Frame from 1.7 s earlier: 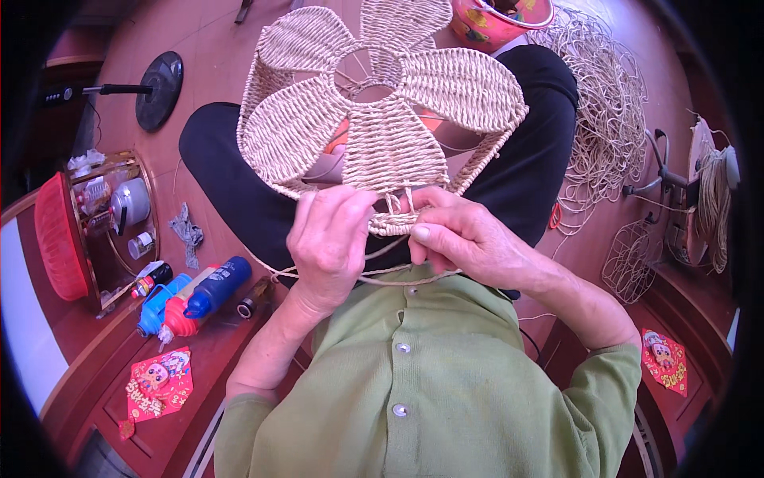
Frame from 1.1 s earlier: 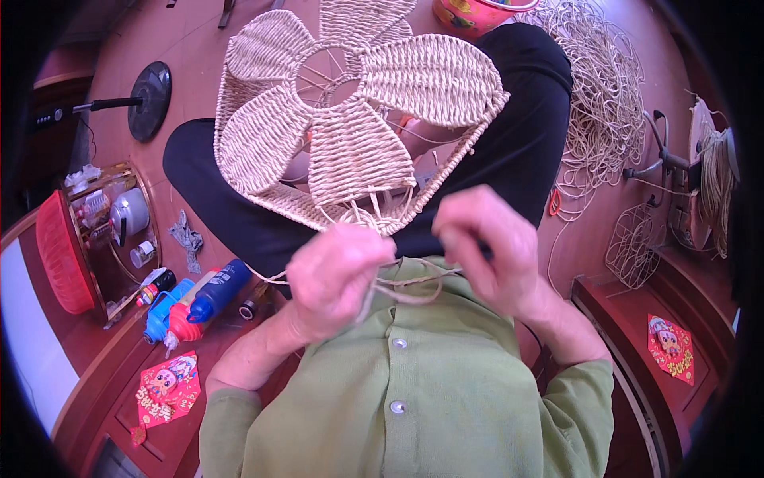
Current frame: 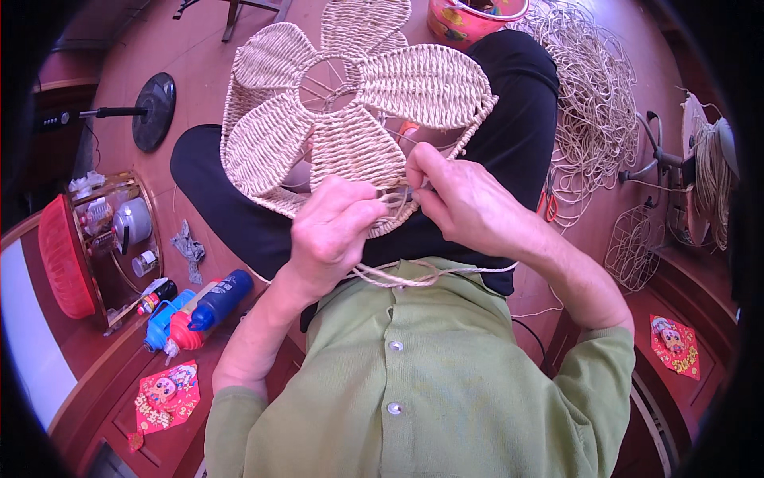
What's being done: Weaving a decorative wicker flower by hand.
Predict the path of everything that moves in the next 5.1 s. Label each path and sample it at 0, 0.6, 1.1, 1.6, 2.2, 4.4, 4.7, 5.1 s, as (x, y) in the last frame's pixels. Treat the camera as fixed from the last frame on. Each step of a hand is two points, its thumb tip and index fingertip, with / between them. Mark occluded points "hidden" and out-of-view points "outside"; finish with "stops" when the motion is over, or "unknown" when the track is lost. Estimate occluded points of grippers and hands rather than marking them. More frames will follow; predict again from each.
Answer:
beige weaving cord strand: (400, 280) (371, 256) (447, 185) (520, 205) (489, 203) (486, 227) (474, 240) (507, 178)
left hand: (372, 210)/(380, 201) (307, 192)/(316, 174) (323, 217)/(344, 194) (341, 233)/(353, 215) (402, 241)/(394, 195) (397, 221)/(392, 200) (402, 214)/(399, 195) (411, 225)/(402, 201)
right hand: (420, 196)/(425, 179) (438, 229)/(421, 235) (536, 217)/(529, 205) (617, 191)/(617, 177) (506, 219)/(522, 203) (571, 161)/(570, 146) (471, 258)/(496, 271) (569, 118)/(574, 100)

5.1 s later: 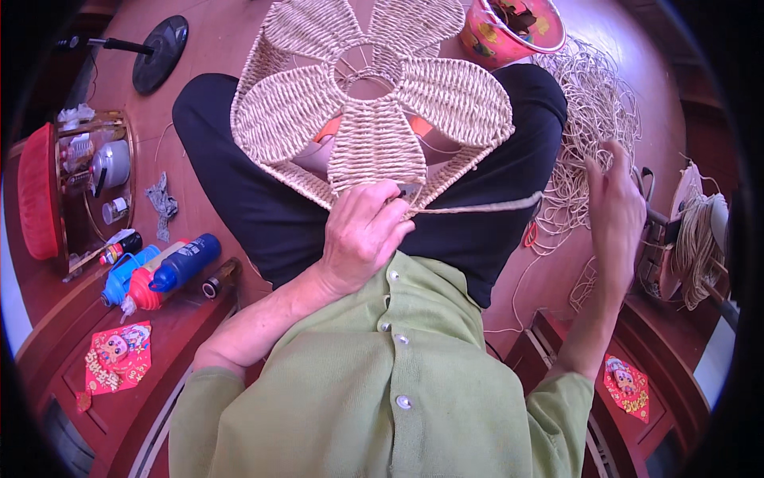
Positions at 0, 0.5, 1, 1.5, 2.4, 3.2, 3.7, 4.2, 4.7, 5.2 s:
beige weaving cord strand: (507, 206) (491, 240) (508, 178) (492, 172) (496, 166) (483, 220) (177, 221) (211, 214) (292, 219) (264, 222)
left hand: (406, 229)/(405, 204) (407, 282)/(406, 270) (371, 207)/(389, 177) (374, 201)/(393, 148) (366, 190)/(373, 124) (329, 198)/(332, 112) (32, 278)/(31, 264) (97, 271)/(93, 262) (283, 229)/(283, 217) (226, 230)/(230, 205)
right hand: (580, 168)/(590, 153) (421, 280)/(424, 256) (440, 234)/(440, 219) (404, 208)/(409, 204) (410, 189)/(411, 175) (358, 205)/(359, 191) (251, 243)/(236, 231) (381, 263)/(378, 231) (387, 238)/(389, 190) (389, 244)/(396, 197)

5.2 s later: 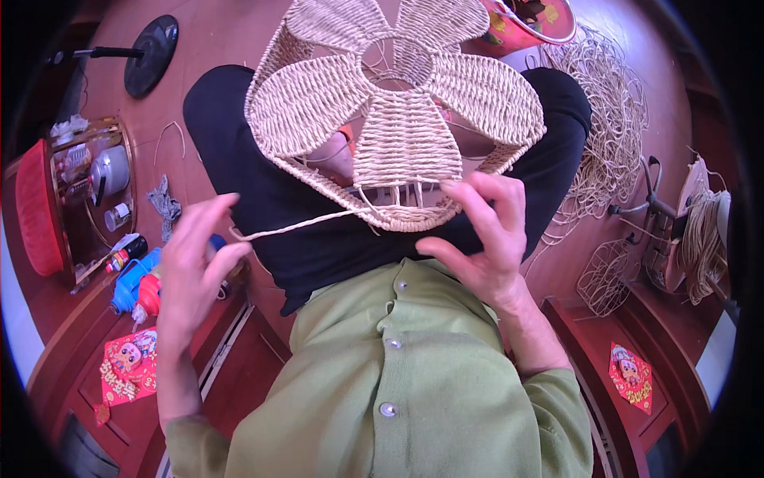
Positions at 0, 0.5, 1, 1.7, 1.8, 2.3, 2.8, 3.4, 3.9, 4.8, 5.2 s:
beige weaving cord strand: (281, 231) (291, 257) (371, 230) (370, 220) (368, 225) (344, 273) (298, 242) (270, 234) (568, 279) (568, 274) (501, 205)
left hand: (239, 243)/(241, 216) (343, 340)/(360, 334) (341, 243)/(343, 224) (360, 193)/(368, 116) (362, 196)/(363, 120) (240, 283)/(234, 216) (156, 295)/(172, 302) (202, 321)/(212, 328) (128, 324)/(66, 243) (423, 282)/(441, 152) (328, 192)/(336, 180)
right hand: (416, 249)/(424, 202) (342, 324)/(343, 298) (397, 237)/(377, 232) (387, 209)/(374, 197) (388, 215)/(373, 201) (382, 172)/(355, 134) (619, 159)/(605, 154) (395, 240)/(391, 226) unknown

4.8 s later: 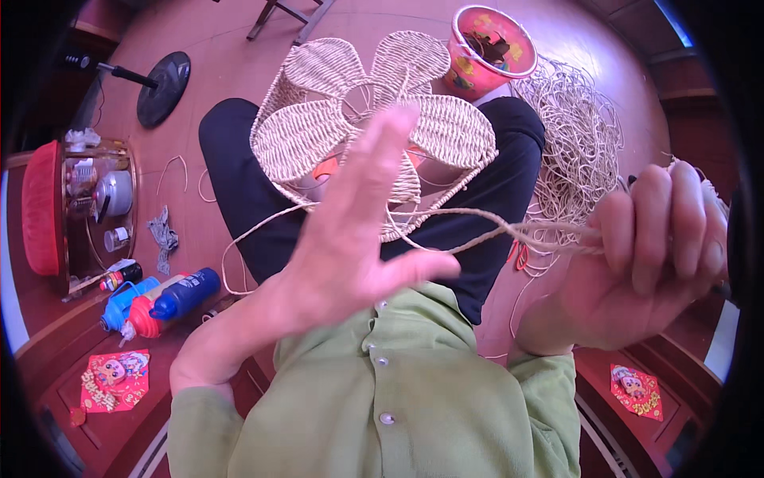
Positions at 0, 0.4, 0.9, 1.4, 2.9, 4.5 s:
beige weaving cord strand: (501, 225) (453, 202) (342, 277) (376, 307) (310, 231) (533, 240)
left hand: (386, 264)/(380, 142) (311, 204)/(318, 194) (122, 222)/(113, 201) (335, 225)/(345, 213) (393, 255)/(400, 234) (335, 215)/(350, 214)
right hand: (724, 289)/(708, 279) (706, 215)/(692, 205) (500, 273)/(503, 261) (379, 229)/(375, 215) (403, 258)/(404, 241) (669, 273)/(668, 270)

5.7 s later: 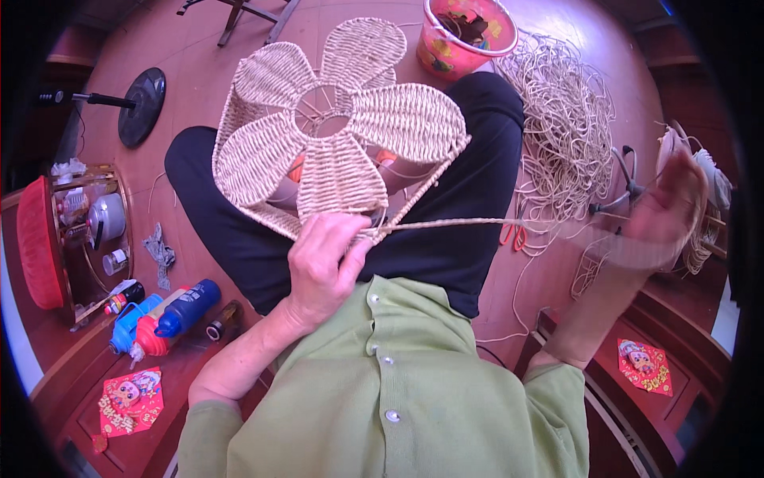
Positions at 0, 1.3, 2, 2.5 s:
beige weaving cord strand: (501, 222) (527, 223) (522, 168) (484, 237)
left hand: (362, 242)/(362, 221) (363, 251)/(361, 207) (357, 248)/(360, 209) (367, 245)/(370, 203)
right hand: (683, 181)/(679, 157) (679, 249)/(678, 245) (612, 190)/(598, 182) (600, 185)/(593, 160)

